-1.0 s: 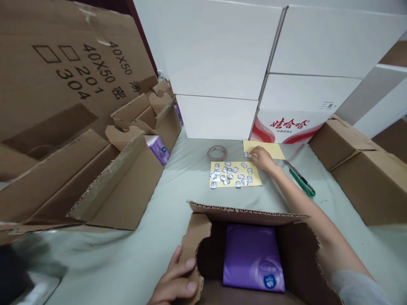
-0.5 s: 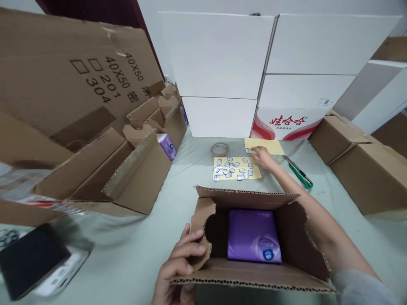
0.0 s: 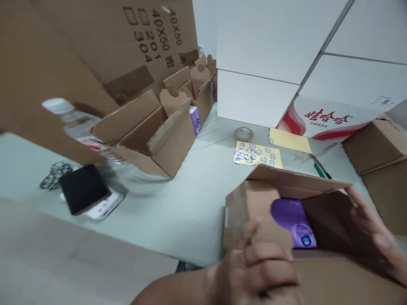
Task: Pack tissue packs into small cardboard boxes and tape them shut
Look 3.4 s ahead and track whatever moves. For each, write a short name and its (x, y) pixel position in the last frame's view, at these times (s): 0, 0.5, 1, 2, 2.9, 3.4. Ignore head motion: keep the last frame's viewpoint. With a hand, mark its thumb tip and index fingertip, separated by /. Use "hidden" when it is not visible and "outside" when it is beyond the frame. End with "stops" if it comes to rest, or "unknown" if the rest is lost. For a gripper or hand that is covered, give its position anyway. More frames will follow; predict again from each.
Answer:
small brown cardboard box: (299, 237) (290, 220) (282, 219) (278, 206) (290, 227) (303, 243)
roll of clear tape: (244, 134) (244, 134) (244, 134) (243, 134) (325, 260) (291, 229)
left hand: (285, 295)/(291, 302) (240, 247)/(246, 244) (231, 212)/(228, 190) (227, 206)/(246, 203) (255, 231)/(287, 212) (301, 263)/(285, 253)

